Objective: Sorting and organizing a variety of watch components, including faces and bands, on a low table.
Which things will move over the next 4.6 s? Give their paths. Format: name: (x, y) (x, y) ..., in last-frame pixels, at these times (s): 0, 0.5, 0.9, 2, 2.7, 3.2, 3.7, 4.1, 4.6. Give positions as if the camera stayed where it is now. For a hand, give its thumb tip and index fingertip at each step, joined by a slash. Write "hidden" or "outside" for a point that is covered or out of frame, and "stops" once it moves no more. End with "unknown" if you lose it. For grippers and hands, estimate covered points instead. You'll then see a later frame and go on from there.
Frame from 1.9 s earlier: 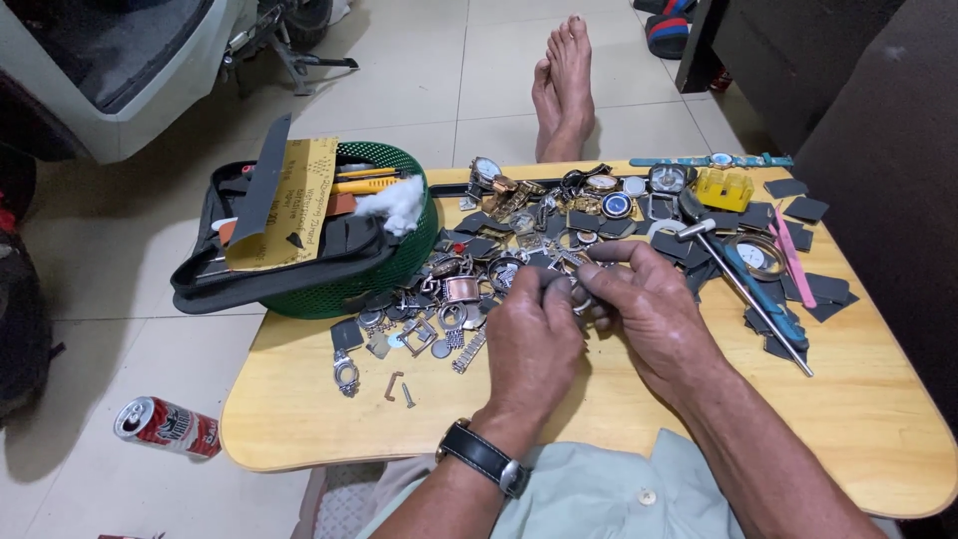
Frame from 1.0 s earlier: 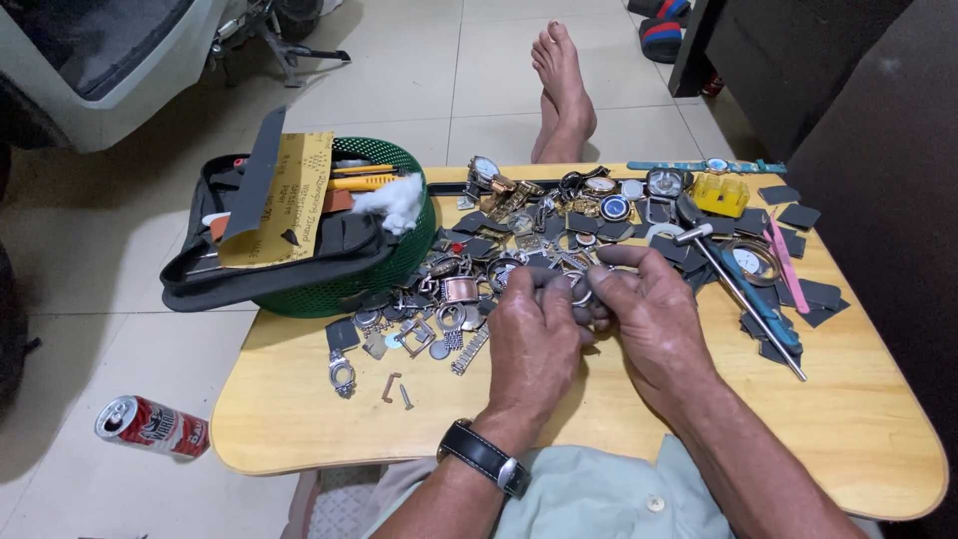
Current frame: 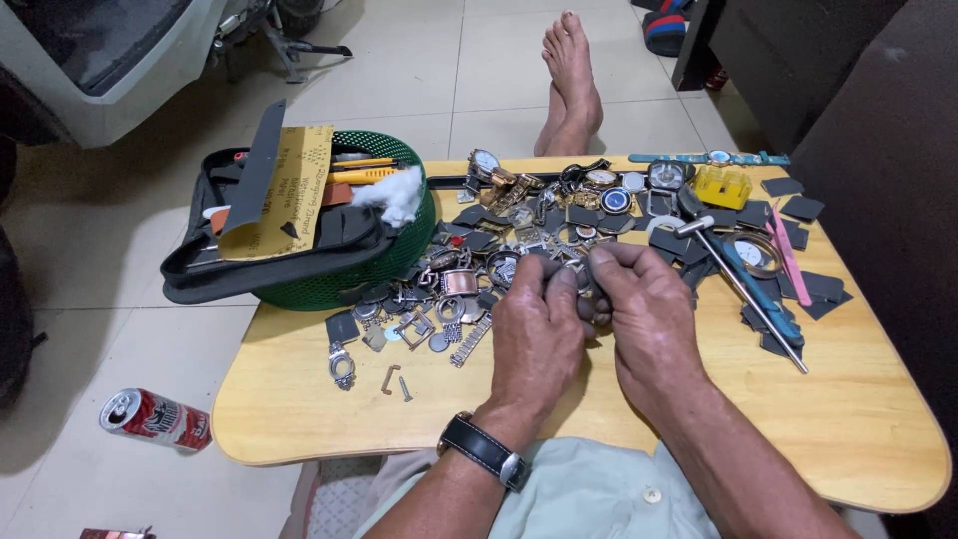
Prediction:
left hand: (562, 273)/(573, 275) (571, 285)/(578, 288) (569, 286)/(578, 289) (577, 291)/(595, 291) (575, 284)/(595, 300) (572, 281)/(592, 303) (568, 282)/(583, 294) (575, 287)/(589, 300) (571, 288)/(582, 293)

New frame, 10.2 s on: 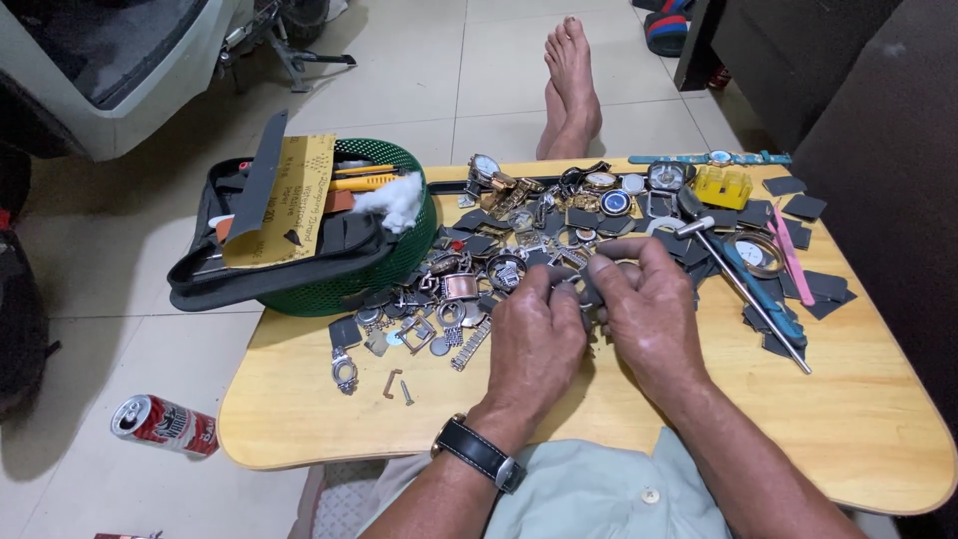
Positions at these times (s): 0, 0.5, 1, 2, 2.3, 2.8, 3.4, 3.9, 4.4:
left hand: (555, 288)/(569, 278) (552, 292)/(562, 284) (550, 285)/(561, 285) (556, 284)/(574, 286) (559, 285)/(576, 285) (558, 283)/(570, 283) (564, 284)/(580, 280) (575, 294)/(591, 286) (559, 286)/(572, 280)

